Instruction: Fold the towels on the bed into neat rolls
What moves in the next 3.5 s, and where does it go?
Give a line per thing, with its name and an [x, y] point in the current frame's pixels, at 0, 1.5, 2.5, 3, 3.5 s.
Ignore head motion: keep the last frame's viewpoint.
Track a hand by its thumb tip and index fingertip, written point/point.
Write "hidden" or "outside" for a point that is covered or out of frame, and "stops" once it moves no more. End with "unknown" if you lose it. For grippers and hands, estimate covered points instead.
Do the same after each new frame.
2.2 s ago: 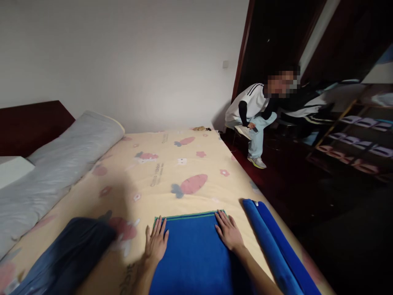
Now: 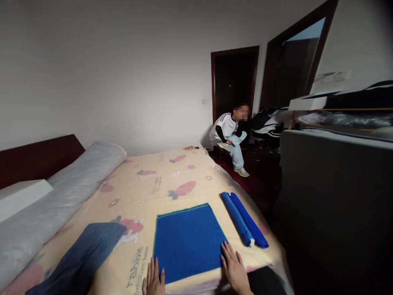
left hand: [160, 269]/[157, 256] [196, 271]/[192, 247] [173, 261]/[170, 247] [166, 291]/[173, 267] [152, 287]/[161, 268]
right hand: [221, 256]/[219, 244] [197, 269]/[189, 249] [212, 247]/[210, 241] [225, 272]/[216, 259] [228, 266]/[220, 259]

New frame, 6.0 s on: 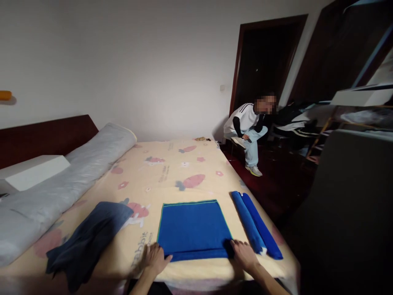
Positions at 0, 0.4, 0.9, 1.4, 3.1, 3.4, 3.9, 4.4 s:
left hand: [171, 254]/[163, 252] [172, 253]/[164, 252] [171, 254]/[169, 251] [184, 277]/[184, 253] [158, 261]/[153, 262] [154, 261]/[156, 250] [166, 261]/[164, 252] unknown
right hand: [241, 253]/[231, 243] [217, 266]/[208, 253] [182, 279]/[181, 256] [194, 279]/[186, 260] [236, 247]/[237, 253] [240, 252]/[236, 249] [234, 255]/[233, 254] [226, 252]/[233, 252]

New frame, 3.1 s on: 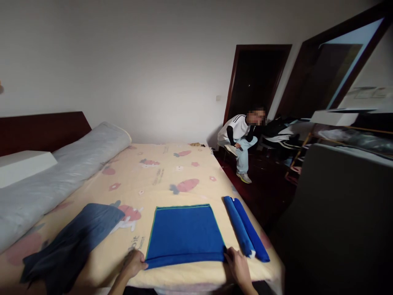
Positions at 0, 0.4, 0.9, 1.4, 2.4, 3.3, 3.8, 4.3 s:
left hand: [147, 266]/[142, 267] [144, 266]/[146, 255] [156, 266]/[154, 257] unknown
right hand: [226, 250]/[227, 256] [229, 255]/[225, 252] [224, 258]/[223, 257] [216, 255]/[223, 255] [220, 256]/[223, 256] [216, 270]/[211, 256] [220, 262]/[210, 255] [225, 262]/[216, 255]

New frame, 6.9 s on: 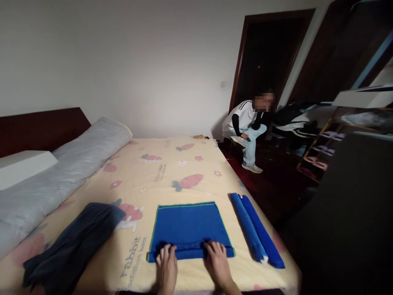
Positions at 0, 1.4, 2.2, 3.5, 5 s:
blue towel with green trim: [190, 231] [189, 231] [190, 232] [189, 231] [188, 240]
left hand: [173, 254]/[178, 248] [159, 251]/[163, 246] [180, 252]/[183, 239] [151, 265]/[160, 251] [146, 266]/[149, 261]
right hand: [210, 254]/[201, 246] [219, 247]/[216, 237] [197, 250]/[193, 239] [228, 258]/[220, 249] [231, 257]/[226, 251]

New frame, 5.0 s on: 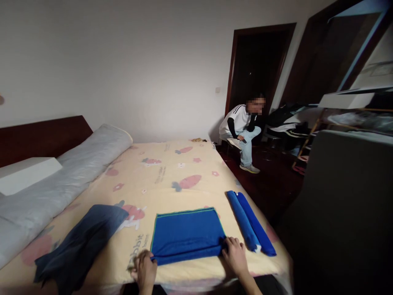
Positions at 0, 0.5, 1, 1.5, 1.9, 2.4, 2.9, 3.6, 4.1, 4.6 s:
left hand: [149, 261]/[152, 257] [181, 254]/[188, 250] [181, 255]/[183, 246] [156, 253]/[157, 246] [178, 252]/[180, 243] [180, 259]/[184, 247] [166, 266]/[170, 251] [155, 260]/[163, 252] [160, 247]/[163, 240] [162, 245]/[162, 238]
right hand: [227, 249]/[223, 244] [202, 255]/[195, 248] [198, 254]/[192, 245] [217, 244]/[215, 236] [197, 248]/[194, 240] [206, 251]/[199, 242] [211, 258]/[206, 246] [221, 250]/[213, 245] [215, 239]/[208, 233] [206, 237]/[205, 230]

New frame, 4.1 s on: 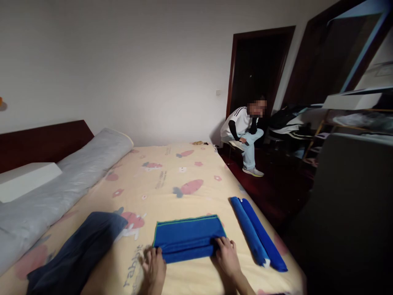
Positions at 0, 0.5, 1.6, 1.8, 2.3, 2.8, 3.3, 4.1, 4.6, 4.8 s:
blue towel with green trim: [189, 240] [189, 240] [189, 239] [189, 239] [189, 241] [189, 253] stops
left hand: [160, 259]/[163, 250] [162, 256]/[163, 248] [185, 267]/[191, 250] [171, 269]/[180, 251] [163, 261]/[171, 253] [158, 266]/[157, 262] [171, 262]/[173, 254] [159, 261]/[160, 249] [165, 278]/[170, 257] [162, 277]/[168, 254]
right hand: [219, 251]/[212, 243] [210, 247]/[208, 239] [205, 263]/[198, 250] [213, 258]/[208, 246] [218, 254]/[211, 247] [221, 259]/[215, 249] [200, 258]/[197, 250] [216, 246]/[216, 237] [217, 268]/[211, 252] [218, 262]/[212, 248]

